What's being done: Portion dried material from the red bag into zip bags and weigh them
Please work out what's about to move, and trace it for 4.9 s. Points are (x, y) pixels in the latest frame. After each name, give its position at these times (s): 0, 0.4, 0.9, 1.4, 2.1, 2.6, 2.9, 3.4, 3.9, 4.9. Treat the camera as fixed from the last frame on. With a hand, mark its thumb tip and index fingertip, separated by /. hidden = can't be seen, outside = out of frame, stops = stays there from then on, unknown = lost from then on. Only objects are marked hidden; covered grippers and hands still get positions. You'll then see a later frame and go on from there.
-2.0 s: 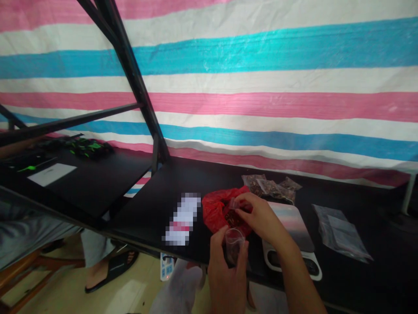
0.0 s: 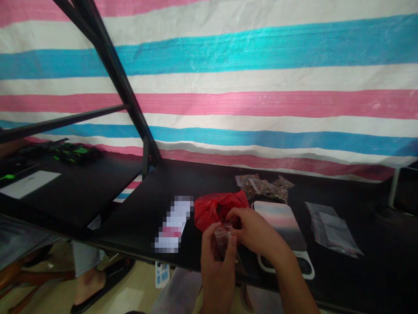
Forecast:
small clear plastic scoop cup: (229, 223) (232, 215) hidden hidden (231, 212) (226, 211) (236, 209) (224, 216) (227, 213) (229, 220)
clear zip bag with dried material: (223, 241) (221, 241) (208, 239) (207, 229) (221, 228) (219, 230) (222, 243) (226, 247) (214, 244) (218, 239)
left hand: (231, 233)/(218, 225) (229, 236)/(215, 227) (216, 233)/(202, 225) (211, 217)/(202, 214) (230, 226)/(213, 211) (228, 224)/(214, 209) (228, 236)/(211, 223) (232, 242)/(214, 227) (222, 237)/(206, 230) (218, 229)/(205, 221)
right hand: (231, 228)/(227, 227) (237, 214)/(232, 216) (222, 207)/(219, 202) (221, 216)/(216, 213) (238, 212)/(233, 208) (234, 218)/(226, 208) (239, 212)/(233, 209) (227, 221)/(225, 218) (230, 214)/(229, 211) (233, 221)/(228, 222)

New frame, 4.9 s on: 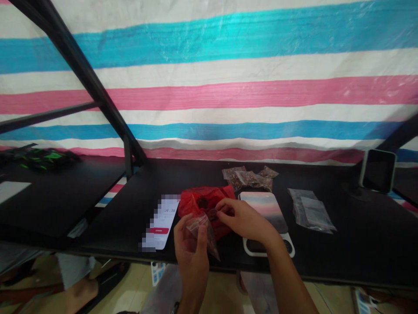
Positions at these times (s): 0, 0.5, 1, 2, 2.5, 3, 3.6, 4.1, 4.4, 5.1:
small clear plastic scoop cup: (214, 213) (211, 202) (211, 202) (210, 201) (205, 202) (213, 209) hidden hidden hidden hidden
clear zip bag with dried material: (202, 232) (188, 231) (186, 215) (198, 219) (196, 220) (194, 220) (199, 221) (239, 227) (242, 218) (263, 213)
left hand: (201, 222)/(191, 216) (196, 223)/(180, 219) (195, 203)/(183, 199) (209, 214)/(194, 202) (205, 213)/(191, 200) (201, 217)/(181, 211) (206, 218)/(193, 207) (230, 218)/(226, 202) (243, 215)/(239, 208) (222, 211)/(221, 207)
right hand: (218, 213)/(214, 215) (214, 201)/(212, 200) (207, 199)/(206, 193) (214, 200)/(211, 197) (210, 209)/(201, 201) (215, 207)/(211, 204) (209, 221)/(207, 222) (244, 207)/(246, 219) (252, 207)/(251, 212) (273, 191)/(269, 190)

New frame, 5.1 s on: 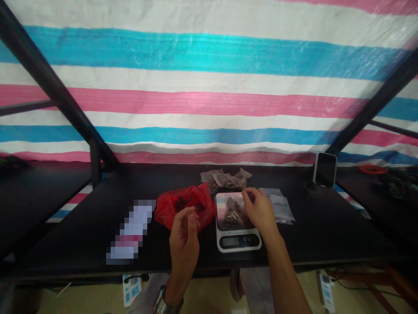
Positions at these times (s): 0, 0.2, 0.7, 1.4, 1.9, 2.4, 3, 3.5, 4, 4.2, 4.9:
clear zip bag with dried material: (233, 213) (233, 213) (233, 213) (233, 213) (228, 209) (188, 213) (178, 217) stops
left hand: (193, 213)/(194, 210) (192, 217)/(196, 214) (192, 220)/(198, 220) (187, 218)/(191, 212) (186, 229)/(181, 216) (182, 219)/(182, 210) (178, 213)/(182, 215) (178, 214)/(181, 218) (179, 214)/(183, 221) (179, 214)/(181, 221) (177, 218)/(181, 222)
right hand: (244, 191)/(242, 191) (254, 189)/(250, 193) (260, 186)/(256, 189) (236, 192)/(232, 192) (233, 193)/(231, 195) (192, 199)/(192, 202) (187, 203)/(187, 196) (186, 203)/(184, 200) (187, 205)/(187, 201) (185, 206)/(184, 203) (188, 203)/(187, 202)

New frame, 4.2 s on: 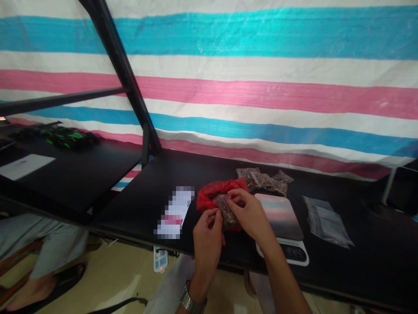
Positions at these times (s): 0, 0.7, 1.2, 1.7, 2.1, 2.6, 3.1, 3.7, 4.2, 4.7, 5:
clear zip bag with dried material: (225, 210) (225, 210) (224, 208) (235, 213) (270, 208) (280, 211) (280, 211) (280, 211) (279, 212) (256, 209) (236, 205)
left hand: (225, 207)/(222, 213) (221, 209)/(221, 214) (212, 212)/(217, 211) (220, 214)/(221, 210) (259, 199)/(263, 196) (253, 212)/(262, 215) (248, 212)/(256, 218) (246, 211)/(251, 217) (248, 213)/(254, 219) (247, 202)/(250, 218) (232, 197)/(238, 210)
right hand: (228, 200)/(225, 196) (230, 197)/(228, 196) (234, 198)/(231, 199) (248, 207)/(245, 209) (278, 200)/(273, 202) (301, 194)/(295, 196) (312, 192)/(305, 193) (312, 190)/(305, 191) (284, 197)/(281, 201) (252, 190)/(249, 184) (237, 187)/(231, 188)

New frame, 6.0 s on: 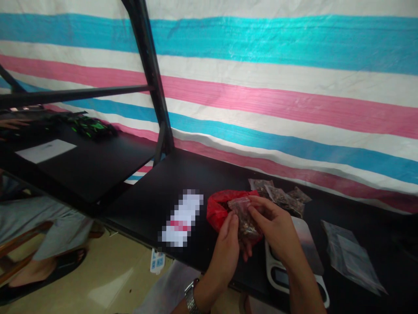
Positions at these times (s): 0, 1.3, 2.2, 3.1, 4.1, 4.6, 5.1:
clear zip bag with dried material: (244, 218) (297, 243) (295, 242) (270, 223) (258, 224) (261, 225) (262, 226)
left hand: (241, 211)/(245, 214) (266, 224)/(271, 230) (254, 227)/(261, 231) (268, 223)/(269, 216) (252, 211)/(255, 218) stops
right hand: (247, 206)/(245, 199) (314, 220)/(302, 214) (318, 215)/(305, 213) (286, 207)/(280, 212) (266, 213)/(265, 195) (265, 215)/(267, 197) (263, 216)/(265, 200)

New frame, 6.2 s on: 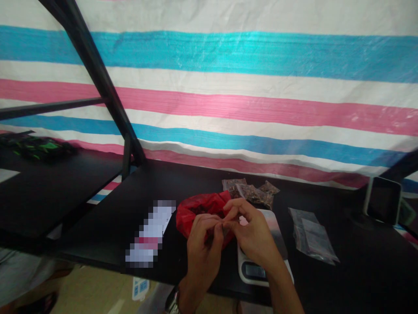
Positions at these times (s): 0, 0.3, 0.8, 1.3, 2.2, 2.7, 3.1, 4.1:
clear zip bag with dried material: (223, 227) (220, 226) (251, 193) stops
empty clear zip bag: (315, 236) (315, 236) (315, 236) (306, 232) (251, 228) (235, 233) (226, 238) (234, 219)
left hand: (218, 222)/(222, 229) (213, 222)/(219, 224) (205, 223)/(211, 220) (205, 223)/(213, 224) (238, 230)/(244, 228) (238, 229)/(242, 222) (221, 223)/(224, 231) (226, 224)/(232, 228)
right hand: (224, 223)/(223, 211) (220, 223)/(216, 206) (262, 195)/(260, 192) (297, 221)/(296, 215) (253, 212)/(248, 202) (239, 222)/(236, 209) (222, 222)/(224, 210) (230, 227)/(232, 202)

